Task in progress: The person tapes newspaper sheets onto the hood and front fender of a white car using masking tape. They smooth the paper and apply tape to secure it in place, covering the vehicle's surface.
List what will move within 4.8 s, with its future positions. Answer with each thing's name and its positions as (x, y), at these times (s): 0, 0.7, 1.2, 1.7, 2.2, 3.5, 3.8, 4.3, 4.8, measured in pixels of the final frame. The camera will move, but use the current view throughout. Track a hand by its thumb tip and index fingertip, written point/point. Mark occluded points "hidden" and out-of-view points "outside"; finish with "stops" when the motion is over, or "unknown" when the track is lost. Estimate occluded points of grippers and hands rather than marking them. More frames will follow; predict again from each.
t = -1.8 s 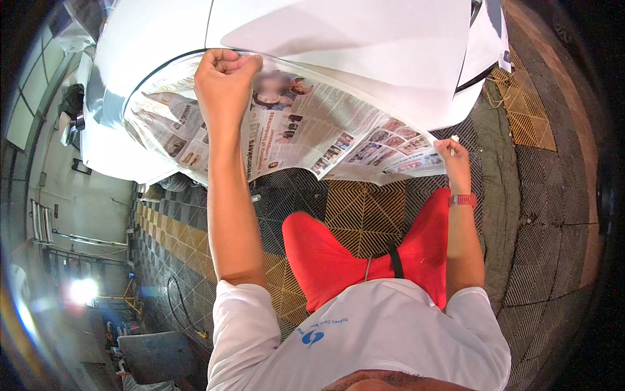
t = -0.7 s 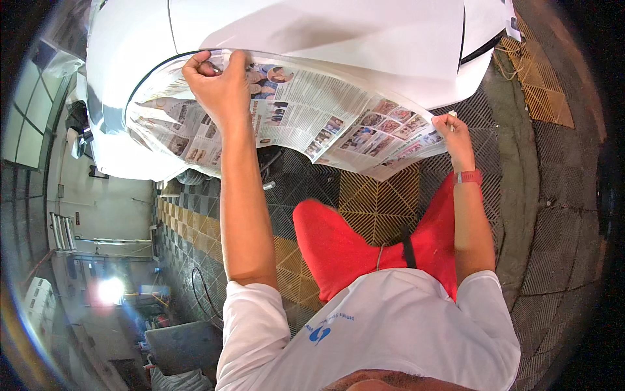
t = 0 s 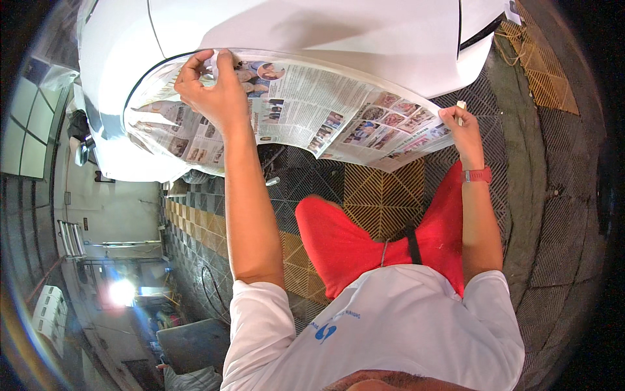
newspaper sheet with 'newsmakers' headline: (330, 109) (333, 111) (334, 111) (337, 113) (338, 112) (343, 112) (343, 110) (339, 112) (336, 111)
roll of masking tape: (461, 109) (459, 110) (455, 111) (455, 120) (449, 114) (442, 113) stops
left hand: (227, 55)/(211, 54) (233, 53)/(209, 54) (259, 58)/(212, 56) (271, 49)/(214, 48) (286, 50)/(220, 48) (315, 57)/(236, 52) (328, 62)/(247, 58) (339, 67)/(260, 63) (345, 71)/(272, 62)
right hand: (441, 111)/(442, 119) (440, 113)/(440, 120) (435, 112)/(435, 117) (432, 123)/(433, 128) (426, 114)/(426, 117) (418, 112)/(418, 113) stops

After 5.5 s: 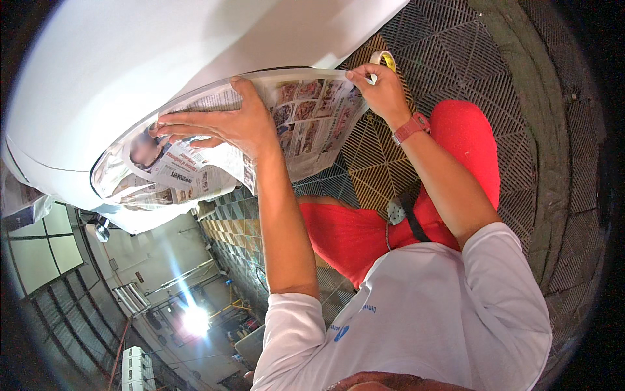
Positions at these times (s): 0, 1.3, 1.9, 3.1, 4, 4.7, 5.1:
newspaper sheet with 'newsmakers' headline: (249, 122) (246, 122) (244, 122) (234, 124) stops
roll of masking tape: (383, 65) (379, 65) (380, 64) (380, 67) (382, 76) (372, 76) (371, 76)
left hand: (237, 76)/(162, 121) (269, 70)/(180, 112) (278, 71)/(192, 106) (300, 104)/(296, 70) (302, 109)/(304, 71) (304, 108)/(310, 72) (305, 109)/(311, 73)
right hand: (349, 74)/(354, 79) (344, 73)/(349, 76) (346, 74)/(350, 75) (346, 76)/(348, 77) (347, 82)/(349, 84) (340, 83)/(341, 84) (337, 83)/(340, 86)

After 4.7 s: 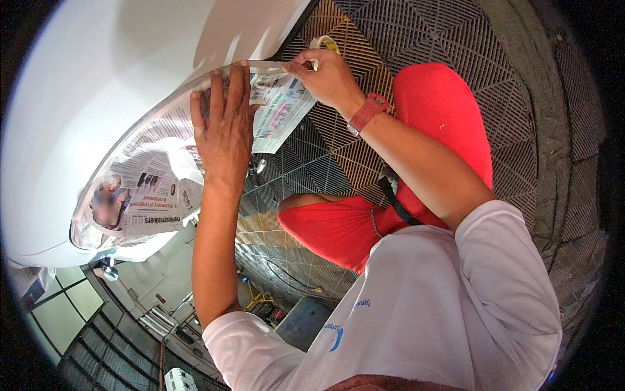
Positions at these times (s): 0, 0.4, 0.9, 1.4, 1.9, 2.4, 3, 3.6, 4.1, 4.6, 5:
roll of masking tape: (323, 50) (322, 50) (321, 51) (322, 45) (322, 35) (317, 32) (306, 96) (314, 123) (331, 55) (306, 54) (299, 56)
left hand: (253, 108)/(245, 68) (254, 108)/(248, 68) (258, 109)/(255, 66) (261, 110)/(258, 67) (266, 109)/(264, 65) (275, 102)/(271, 62) (292, 104)/(284, 92) (285, 117)/(285, 123) (274, 84)/(265, 86) (266, 67)/(252, 65) (263, 65)/(245, 73)
right hand: (287, 67)/(290, 68) (283, 68)/(289, 70) (282, 69)/(289, 71) (283, 66)/(288, 66) (282, 56)/(287, 55) (277, 57)/(284, 55) (307, 101)/(299, 77) (305, 129)/(302, 121) (286, 77)/(294, 56) (278, 60)/(277, 59) (274, 62)/(275, 60)

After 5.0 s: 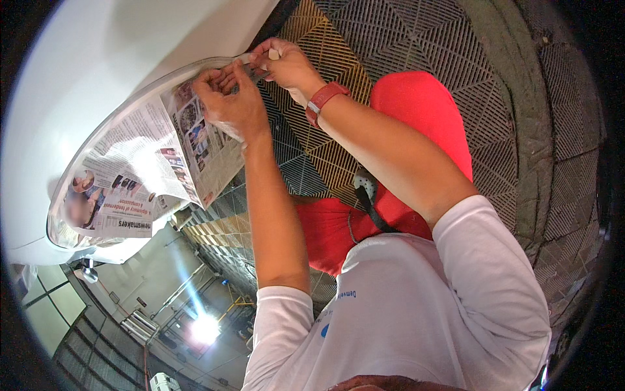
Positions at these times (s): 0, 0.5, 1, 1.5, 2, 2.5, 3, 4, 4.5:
roll of masking tape: (275, 54) (274, 53) (273, 52) (285, 48) (300, 38) (306, 37) (310, 45) (289, 125) (275, 190)
left hand: (238, 62)/(219, 70) (238, 59)/(219, 74) (235, 59)/(221, 77) (227, 68)/(224, 87) (234, 58)/(230, 67) (251, 52)/(251, 63) (238, 61)/(237, 69) (276, 125)/(274, 127) (211, 207)/(212, 208)
right hand: (250, 60)/(251, 57) (246, 56)/(251, 56) (251, 56)/(250, 55) (255, 52)/(259, 56) (270, 34)/(274, 39) (276, 33)/(279, 40) (280, 35)/(283, 40) (291, 138)/(273, 114) (288, 214)/(281, 210)

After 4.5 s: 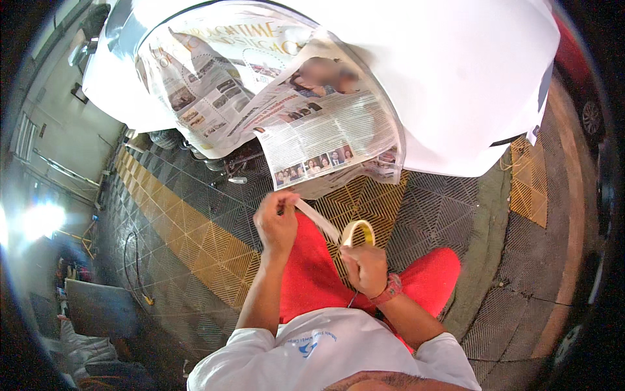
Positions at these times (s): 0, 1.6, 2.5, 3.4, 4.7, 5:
newspaper sheet with 'newsmakers' headline: (327, 127) (324, 123) (325, 114) (312, 118) stops
roll of masking tape: (358, 238) (317, 9) (324, 8) outside (355, 216) (345, 192)
left hand: (294, 196)/(291, 197) (296, 63)/(292, 66) (303, 54)/(294, 60) (317, 44)/(307, 49) (329, 200)/(326, 199) (304, 177)/(298, 179)
right hand: (345, 256)/(346, 250) (293, 68)/(302, 56) (310, 56)/(306, 42) (332, 39)/(340, 29) (348, 225)/(349, 216) (331, 213)/(328, 205)

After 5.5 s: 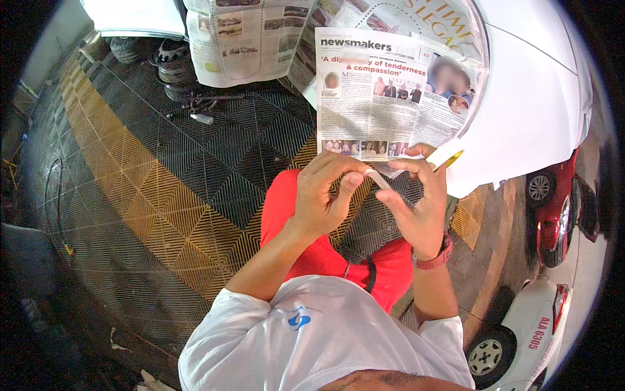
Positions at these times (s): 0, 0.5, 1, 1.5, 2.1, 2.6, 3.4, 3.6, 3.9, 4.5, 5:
roll of masking tape: (444, 158) (440, 33) outside outside outside outside (330, 60) (335, 189) (346, 217) (396, 181) (395, 133)
newspaper sheet with gold headline: (288, 29) (288, 29) (308, 32) (294, 43) (292, 41) (288, 46) (280, 57) stops
left hand: (362, 172)/(360, 169) (305, 111)/(299, 101) (323, 105)/(336, 108) (318, 122)/(325, 119) (314, 124)/(321, 123) (312, 125)/(320, 125) (287, 133)/(294, 133) (307, 179)/(310, 168) (337, 209)/(331, 206) (341, 192)/(349, 183) (333, 136)/(331, 123)
right hand: (390, 182)/(404, 161) (376, 69)/(389, 56) (340, 30)/(352, 16) (351, 29)/(355, 14) (360, 24)/(350, 12) (363, 18)/(355, 8) (318, 98)/(303, 70) (325, 205)/(329, 170) (339, 222)/(342, 203) (368, 194)/(376, 187) (352, 154)/(355, 135)

